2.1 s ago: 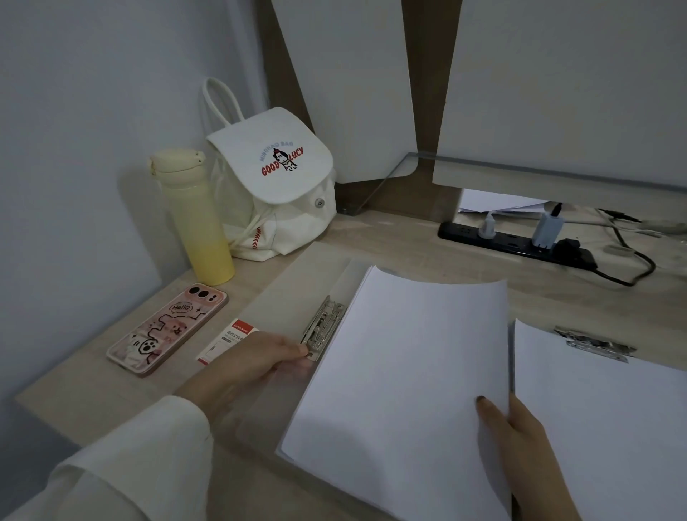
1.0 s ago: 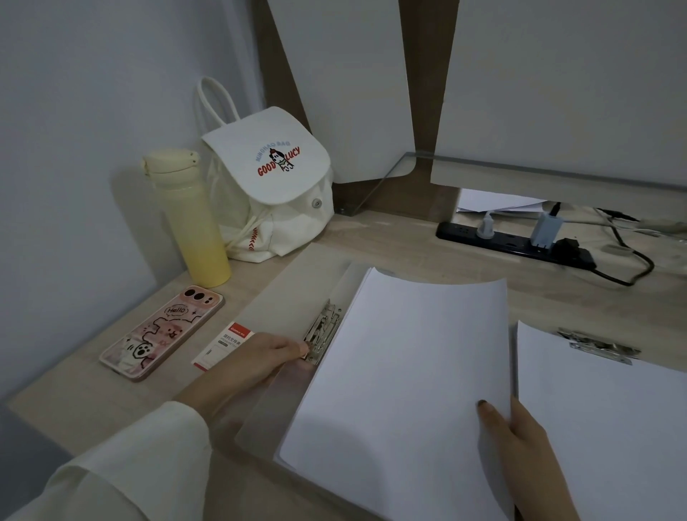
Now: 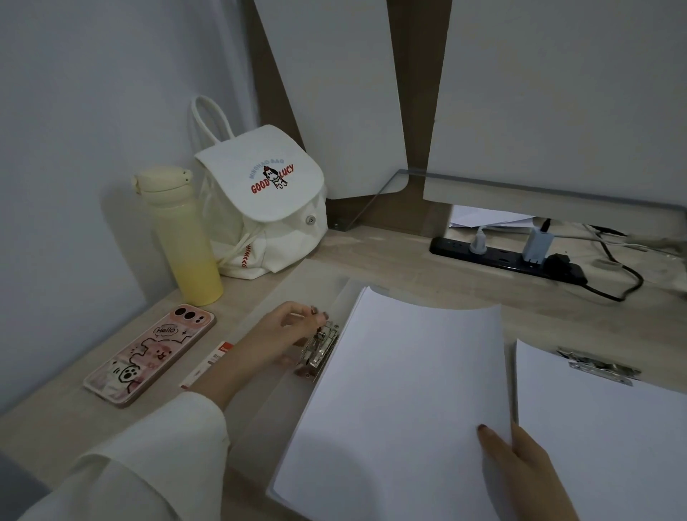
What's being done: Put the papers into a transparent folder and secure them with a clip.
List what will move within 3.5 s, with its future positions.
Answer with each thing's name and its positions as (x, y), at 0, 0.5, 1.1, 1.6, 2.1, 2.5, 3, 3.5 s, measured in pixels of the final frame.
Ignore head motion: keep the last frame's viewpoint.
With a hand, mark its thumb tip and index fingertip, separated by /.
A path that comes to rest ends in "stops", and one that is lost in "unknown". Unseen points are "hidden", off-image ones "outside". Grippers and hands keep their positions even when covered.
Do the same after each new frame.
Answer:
translucent clip folder: (274, 430) (277, 412) (271, 409) (268, 410) (262, 432) (259, 438) (254, 449) (252, 455)
stack of white paper: (403, 408) (401, 407) (392, 410) (391, 411) (383, 417) stops
left hand: (329, 311)/(321, 316) (338, 305)/(324, 322) (328, 297)/(337, 314) (322, 314)/(331, 325) (319, 328)/(293, 371) (313, 336)/(297, 383) (298, 382)/(299, 394) (297, 389)/(297, 396)
right hand: (475, 430)/(464, 423) (471, 424)/(463, 416) (459, 420)/(447, 408) stops

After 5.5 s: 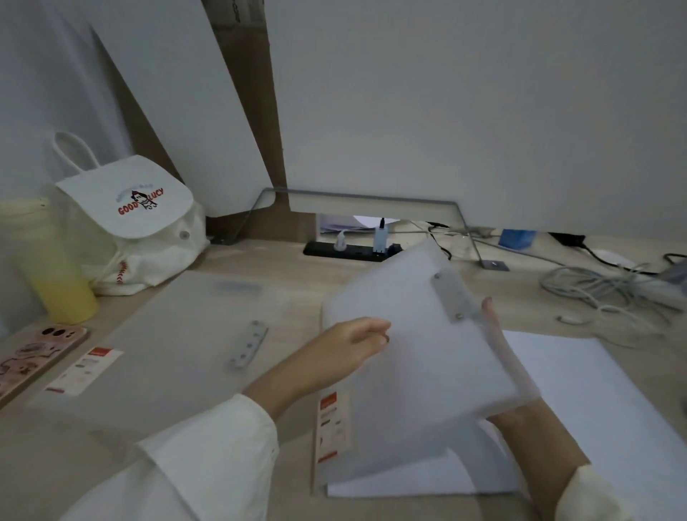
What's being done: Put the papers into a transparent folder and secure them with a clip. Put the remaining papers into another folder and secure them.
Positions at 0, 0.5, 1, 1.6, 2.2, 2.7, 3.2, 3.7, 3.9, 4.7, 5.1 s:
translucent clip folder: (419, 360) (396, 394) (353, 373) (353, 373) (353, 373) (353, 373) (353, 373) (353, 373) (353, 373) (353, 373) hidden
translucent clip folder: (166, 349) (166, 349) (166, 349) (197, 360) (237, 297) (403, 367) (398, 376) (312, 352) (294, 365) stops
stack of white paper: (413, 354) (374, 384) (374, 384) (374, 384) (374, 384) hidden hidden hidden hidden hidden hidden
left hand: (387, 335)/(395, 320) (360, 381)/(348, 346) (232, 345)/(217, 319) (144, 336)/(112, 357) (138, 298)/(138, 314) (347, 358)/(337, 365) (396, 425)/(359, 346) (267, 357)/(284, 332) (218, 365)/(232, 349) (262, 423)/(266, 362) (284, 411)/(268, 371)

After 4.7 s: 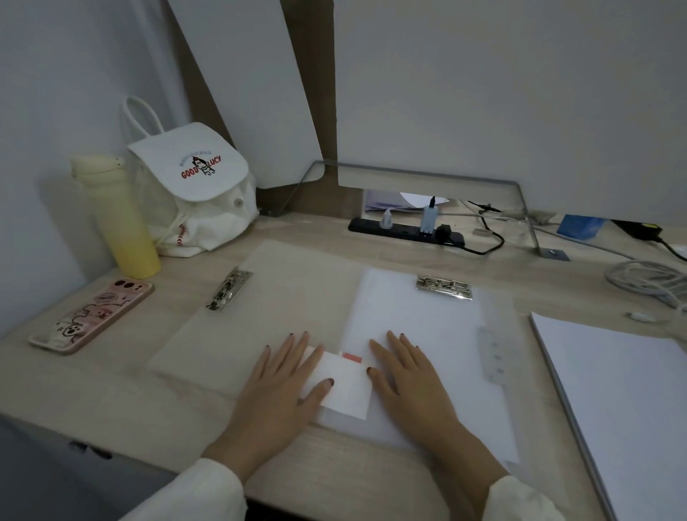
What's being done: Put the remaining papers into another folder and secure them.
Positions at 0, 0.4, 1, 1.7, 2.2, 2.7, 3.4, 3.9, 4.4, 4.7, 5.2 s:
translucent clip folder: (343, 338) (343, 332) (343, 332) (343, 332) (343, 332) (343, 332) (343, 332) (343, 332) (343, 332) (343, 332) (327, 334)
stack of white paper: (628, 408) (628, 408) (628, 408) (628, 408) outside outside (653, 335) (599, 337) (463, 384) (444, 386) (452, 381)
left hand: (320, 381)/(319, 328) (338, 374)/(320, 336) (519, 382)/(515, 346) (537, 401)/(521, 355) (540, 400)/(522, 358) (633, 373)/(611, 385) (593, 275)/(612, 264) (516, 302)/(512, 296) (385, 333)/(388, 355) (345, 363)/(334, 319) (362, 445)/(349, 347)
right hand: (378, 369)/(373, 328) (401, 352)/(400, 325) (565, 403)/(587, 391) (580, 397)/(582, 393) (597, 400)/(600, 419) (605, 397)/(607, 413) outside outside (536, 387)/(515, 371) (514, 391)/(501, 385) (516, 383)/(504, 372)

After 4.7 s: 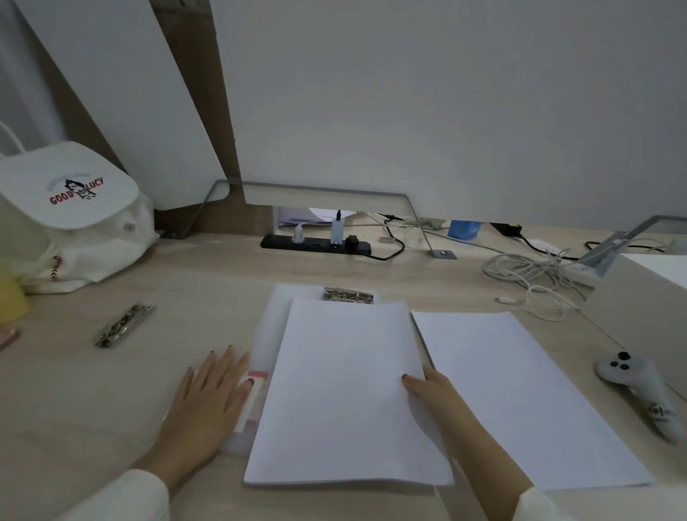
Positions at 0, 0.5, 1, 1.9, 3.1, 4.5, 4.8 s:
translucent clip folder: (225, 344) (233, 356) (236, 356) (202, 330) (202, 330) (240, 302) (223, 337)
stack of white paper: (346, 387) (356, 380) (357, 378) (360, 371) (360, 379) (361, 366) (361, 374)
left hand: (244, 381)/(237, 339) (256, 460)/(247, 365) (193, 416)/(213, 409) (334, 281)/(340, 274) (312, 300)/(314, 287) (333, 275)/(343, 266) (298, 316)/(299, 301)
right hand: (404, 380)/(394, 376) (405, 372)/(398, 364) (404, 371)/(394, 361) (403, 365)/(398, 358) (415, 374)/(401, 369) (414, 372)/(403, 363) (415, 369)/(401, 363)

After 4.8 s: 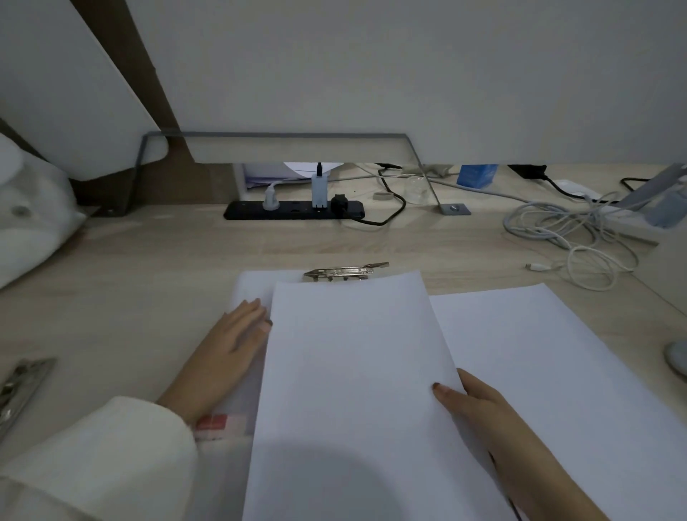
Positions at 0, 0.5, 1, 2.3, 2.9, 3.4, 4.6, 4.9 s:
translucent clip folder: (172, 349) (172, 349) (172, 349) (172, 349) (172, 349) (172, 349) (173, 299) (169, 297)
stack of white paper: (360, 392) (346, 395) (338, 405) (345, 403) (346, 401) (362, 385) (346, 382) (347, 381)
left hand: (268, 323)/(271, 297) (273, 329)/(278, 307) (260, 331)/(272, 316) (264, 337)/(266, 302) (272, 331)/(269, 301) (376, 258)/(380, 237) (313, 254)/(320, 255) (318, 272)/(309, 278)
right hand: (434, 390)/(414, 381) (419, 380)/(402, 369) (414, 362)/(416, 360) (427, 364)/(424, 334) (426, 363)/(428, 331) stops

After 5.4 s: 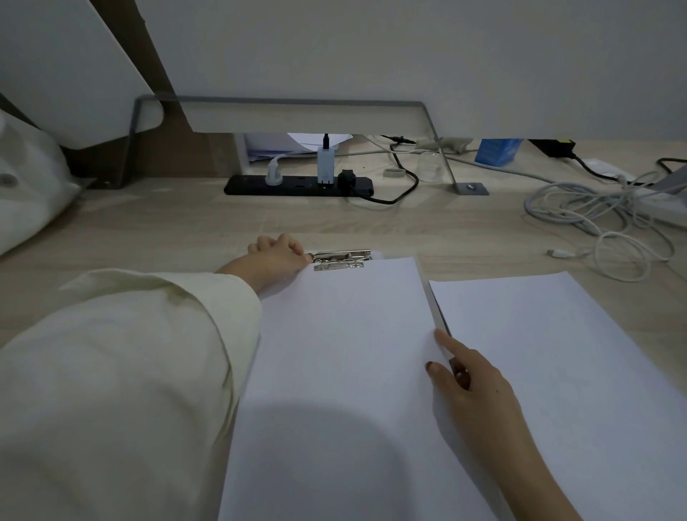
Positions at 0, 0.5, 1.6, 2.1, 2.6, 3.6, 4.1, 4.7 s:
translucent clip folder: (343, 256) (166, 289) (174, 381) (174, 381) (174, 381) (174, 381) outside outside
stack of white paper: (346, 381) (345, 378) (334, 352) stops
stack of white paper: (574, 381) (574, 381) (548, 393) outside (209, 333) (115, 412) (105, 414) (122, 404)
left hand: (307, 252)/(300, 252) (305, 243)/(299, 248) (406, 517)/(368, 370) (344, 381)/(350, 349) (96, 352)/(102, 305) outside outside outside
right hand: (435, 356)/(437, 318) (433, 352)/(440, 314) (637, 393)/(639, 398) outside (336, 287)/(318, 270) (196, 374)/(209, 385) (194, 372)/(187, 388) (208, 363)/(206, 376)

